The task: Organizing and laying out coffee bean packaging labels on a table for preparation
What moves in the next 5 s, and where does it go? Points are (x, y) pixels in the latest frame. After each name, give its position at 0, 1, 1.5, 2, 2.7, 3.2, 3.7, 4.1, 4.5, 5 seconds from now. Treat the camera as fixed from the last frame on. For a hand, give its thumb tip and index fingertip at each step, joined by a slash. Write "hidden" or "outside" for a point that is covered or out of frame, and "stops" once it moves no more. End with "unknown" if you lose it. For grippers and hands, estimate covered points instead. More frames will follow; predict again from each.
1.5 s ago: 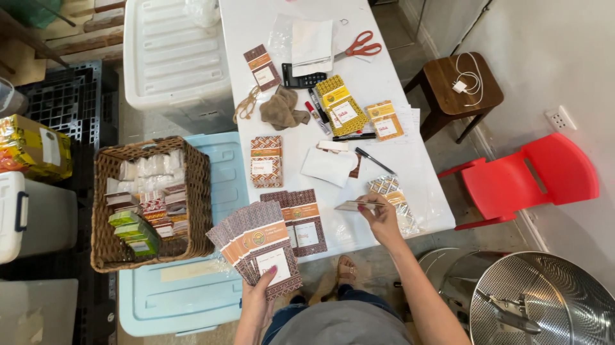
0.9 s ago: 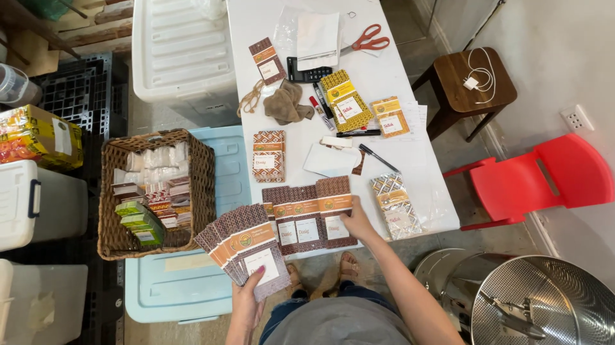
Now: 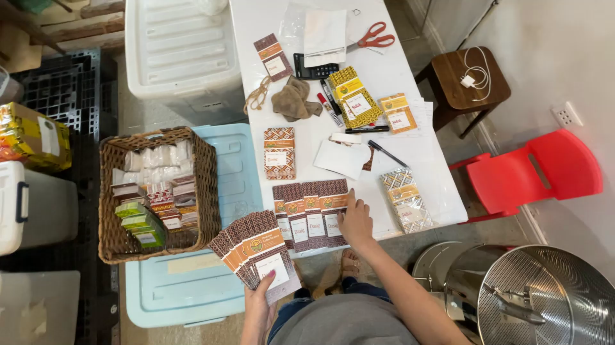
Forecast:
fanned bunch of brown and orange coffee labels: (258, 253) (270, 244) (262, 235) (253, 226) (252, 231) (264, 240) (251, 242) (255, 239) (271, 244) (266, 240)
small stack of brown coffee labels: (333, 209) (325, 200) stops
small stack of brown coffee labels: hidden hidden hidden hidden (298, 220) (293, 234) (328, 220) (309, 232) (322, 254) (326, 244)
left hand: (275, 273)/(261, 272) (287, 261)/(270, 254) unknown
right hand: (341, 211)/(353, 189) (325, 163)/(320, 154) (288, 104)/(287, 104) (289, 148)/(293, 145) (311, 205)/(318, 177) (295, 220)/(300, 228) (339, 201)/(328, 177) (314, 208)/(317, 220) (301, 228)/(297, 224) (326, 215)/(308, 201)

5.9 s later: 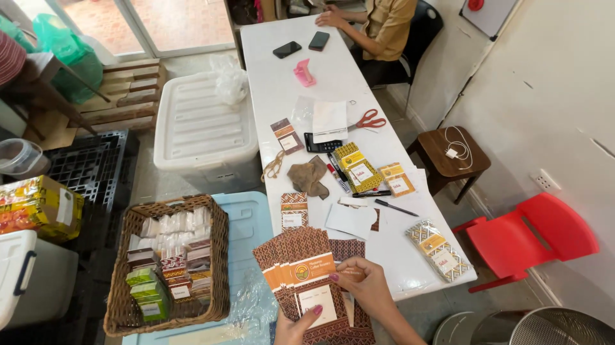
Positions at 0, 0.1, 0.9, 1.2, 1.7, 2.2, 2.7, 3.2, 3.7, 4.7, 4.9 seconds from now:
fanned bunch of brown and orange coffee labels: (303, 278) (302, 276) (290, 283) (282, 285) (273, 288) (260, 292) (269, 296) (292, 287) (325, 284) (334, 283) (320, 281)
small stack of brown coffee labels: (357, 309) (357, 307) (316, 295) (309, 294) (334, 282) (303, 294) (333, 289) (348, 286) (377, 311) (389, 296) (373, 285)
left hand: (321, 306)/(301, 285) (319, 305)/(299, 283) (320, 327)/(321, 307) (302, 319)/(296, 303) (278, 314)/(273, 292) (275, 321)/(268, 298) (272, 323)/(264, 298) (304, 313)/(296, 290) (335, 312)/(327, 294) (347, 304)/(304, 305) (340, 303)/(311, 297)
right hand: (332, 275)/(338, 273) (334, 272)/(337, 273) (319, 276)/(337, 238) (308, 275)/(317, 264) (344, 262)/(352, 245) (316, 284)/(312, 284) (343, 276)/(340, 257) (356, 273)/(349, 270) (356, 280)/(359, 284) (370, 275)/(376, 282) (381, 270)/(377, 274)

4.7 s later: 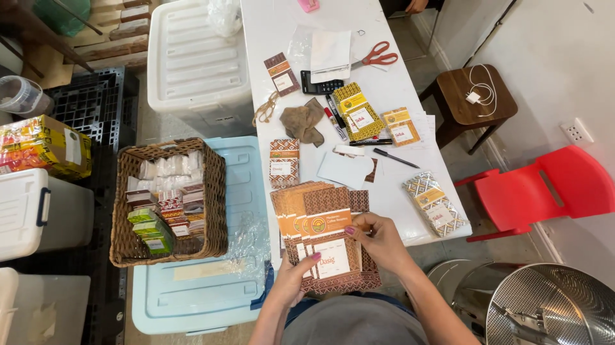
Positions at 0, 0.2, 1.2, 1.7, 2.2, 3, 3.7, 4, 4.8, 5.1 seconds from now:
fanned bunch of brown and orange coffee labels: (312, 233) (297, 231) (312, 236) (288, 231) (302, 230) (306, 228) (300, 227) (308, 229) (293, 235) (292, 238)
small stack of brown coffee labels: (363, 249) (348, 238) (359, 249) (342, 241) (377, 225) (356, 237) (356, 229) (363, 232) (409, 202) (383, 201)
left hand: (320, 255)/(283, 252) (312, 254)/(289, 244) (321, 262)/(304, 243) (307, 257)/(296, 244) (302, 256)/(295, 239) (319, 256)/(302, 235) (310, 250)/(307, 235) (321, 254)/(315, 236) (308, 252)/(300, 239) (308, 254)/(298, 241)
right hand: (346, 228)/(352, 235) (358, 224)/(354, 228) (361, 228)/(349, 208) (350, 228)/(345, 233) (389, 216)/(376, 202) (357, 224)/(358, 183) (362, 219)/(355, 212) (369, 220)/(354, 210) (417, 216)/(401, 202) (394, 220)/(383, 185)

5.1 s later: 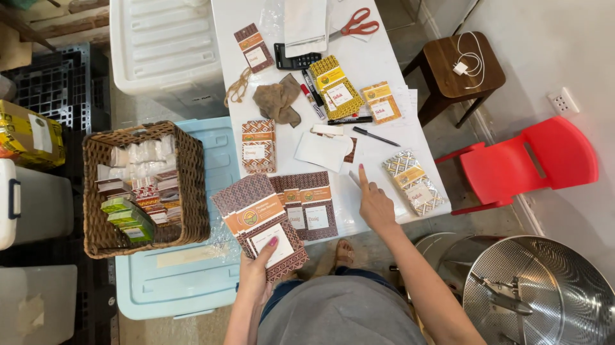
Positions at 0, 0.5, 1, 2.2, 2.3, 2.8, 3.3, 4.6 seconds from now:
fanned bunch of brown and orange coffee labels: (261, 225) (313, 187) (340, 187) (245, 241) (243, 240) (249, 232) (254, 235) (252, 238)
small stack of brown coffee labels: (357, 182) (383, 195) (391, 201) (324, 207) (320, 208) (308, 208) (281, 210) (281, 210)
left hand: (277, 240)/(269, 227) (328, 200)/(315, 185) (349, 202)/(346, 194) (259, 249)/(252, 241) (259, 249)/(250, 241) (261, 244)/(257, 232) (254, 250)/(267, 237) (255, 259)/(247, 248)
right hand: (370, 200)/(359, 165) (373, 195)/(373, 189) (385, 193)/(375, 195) (331, 202)/(345, 183) (332, 203)/(345, 183) (324, 205)/(329, 186) (261, 236)/(263, 235) (272, 225)/(274, 227)

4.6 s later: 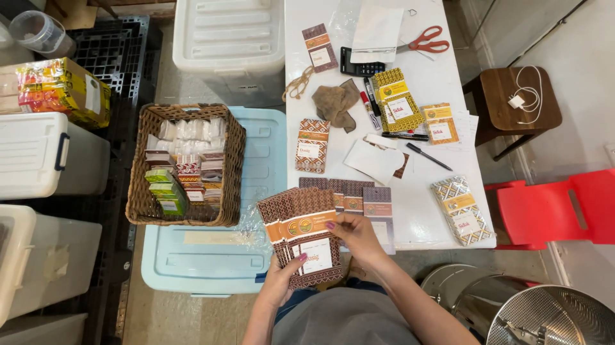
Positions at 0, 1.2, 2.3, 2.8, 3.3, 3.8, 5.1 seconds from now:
fanned bunch of brown and orange coffee labels: (303, 235) (298, 233) (276, 232) (280, 229) (304, 234) stops
small stack of brown coffee labels: hidden (352, 247) (339, 237) (337, 240) (352, 244) (357, 235) (358, 243)
left hand: (304, 256)/(292, 243) (309, 255)/(299, 234) (298, 252)/(289, 233) (299, 251)/(290, 237) (317, 257)/(311, 239) (305, 251)/(299, 238) (313, 252)/(304, 234)
right hand: (326, 226)/(327, 229) (337, 229)/(334, 222) (356, 223)/(353, 223) (342, 228)/(348, 240) (334, 231)/(334, 230) (359, 226)/(346, 210) (338, 234)/(339, 230)

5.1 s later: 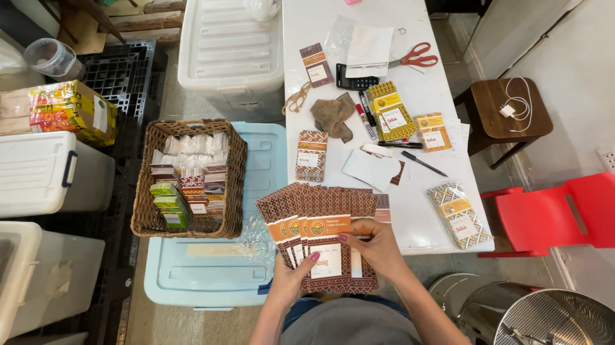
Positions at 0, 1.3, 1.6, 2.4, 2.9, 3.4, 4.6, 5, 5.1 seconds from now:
fanned bunch of brown and orange coffee labels: (303, 236) (290, 231) (294, 231) (308, 232) (319, 228) (366, 217) (396, 220) (345, 252) (329, 260)
small stack of brown coffee labels: (359, 244) (345, 243) (370, 234) (393, 233) (413, 199) (435, 214) (431, 230) (407, 229) (401, 227)
left hand: (316, 255)/(307, 238) (323, 253)/(314, 235) (305, 251)/(288, 240) (326, 253)/(324, 238) (337, 245)/(330, 234) (380, 230)/(369, 213) (407, 233)/(397, 222) (359, 262)/(350, 253) (344, 268)/(338, 260)
right hand: (340, 236)/(341, 233) (350, 231)/(344, 233) (376, 225)/(373, 209) (397, 228)/(401, 228) (416, 222)/(418, 189) (433, 214)/(432, 206) (432, 233)/(438, 215) (416, 227)/(413, 212) (410, 225)/(406, 214)

